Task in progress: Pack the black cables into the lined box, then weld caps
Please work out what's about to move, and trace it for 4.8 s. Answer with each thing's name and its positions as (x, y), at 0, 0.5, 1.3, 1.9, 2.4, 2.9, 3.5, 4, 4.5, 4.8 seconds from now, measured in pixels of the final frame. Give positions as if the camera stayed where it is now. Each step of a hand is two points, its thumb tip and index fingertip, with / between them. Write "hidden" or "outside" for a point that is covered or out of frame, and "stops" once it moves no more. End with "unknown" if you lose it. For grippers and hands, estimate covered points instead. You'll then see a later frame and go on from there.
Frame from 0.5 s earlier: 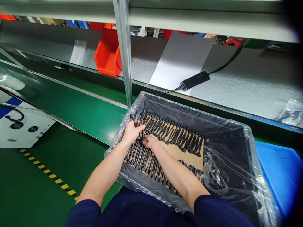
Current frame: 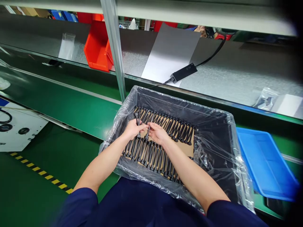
bunch of black cables: (142, 125) (137, 125) (143, 123) (138, 122) (146, 128) (143, 129) (147, 131) (151, 134) (151, 135) (150, 131)
left hand: (148, 125)/(142, 124) (144, 121)/(140, 120) (144, 119)/(144, 122) (137, 113)/(136, 116) (148, 122)/(149, 124) (142, 117)/(144, 119) (148, 121)/(151, 125) (157, 134)/(155, 130) (155, 131)/(154, 131) (157, 136)/(155, 135)
right hand: (148, 124)/(148, 125) (152, 136)/(151, 137) (156, 123)/(156, 125) (151, 134)/(148, 132) (149, 126)/(148, 127) (172, 144)/(172, 143) (162, 134)/(160, 134) (169, 139)/(168, 139) (176, 144)/(175, 144) (189, 141)/(186, 140)

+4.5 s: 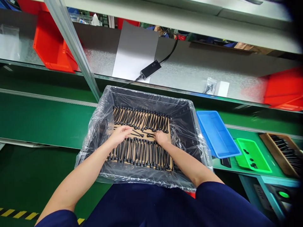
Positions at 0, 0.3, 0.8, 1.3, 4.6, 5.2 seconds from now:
bunch of black cables: (133, 133) (127, 128) (127, 128) (127, 128) (127, 128) hidden
left hand: (133, 129)/(132, 129) (135, 134)/(134, 133) (134, 133)/(130, 131) (217, 180)/(205, 171) outside/(162, 210) (49, 138)/(53, 132)
right hand: (155, 136)/(155, 136) (164, 132)/(162, 131) (246, 177)/(240, 178) (233, 160)/(233, 163) outside (198, 178)/(192, 165)

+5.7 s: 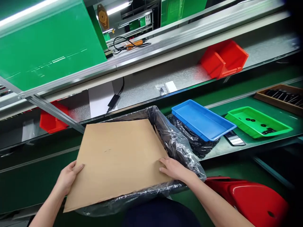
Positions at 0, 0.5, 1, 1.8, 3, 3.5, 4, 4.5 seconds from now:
large cardboard sheet: (118, 161) (131, 156) (142, 158) (128, 155) (170, 124) stops
blue plastic tray: (203, 120) (203, 120) (203, 120) (203, 120) (193, 117) (193, 119) (253, 113) (284, 114)
left hand: (87, 163)/(86, 160) (108, 162)/(105, 152) (128, 161)/(123, 146) (125, 155)/(121, 145) (211, 127)/(202, 129) (206, 126)/(203, 125) (267, 115)/(257, 117) (257, 122)/(243, 122)
right hand: (161, 168)/(160, 162) (161, 169)/(158, 164) (160, 151)/(156, 143) (146, 152)/(144, 148) outside (257, 142)/(243, 146) (302, 124)/(298, 126) outside

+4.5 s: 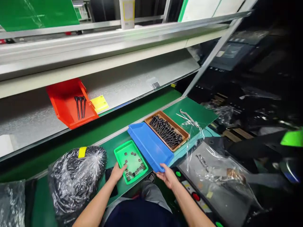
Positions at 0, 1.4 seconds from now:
left hand: (125, 165)/(121, 162) (116, 182)/(105, 178)
right hand: (159, 165)/(159, 166) (165, 197)/(168, 199)

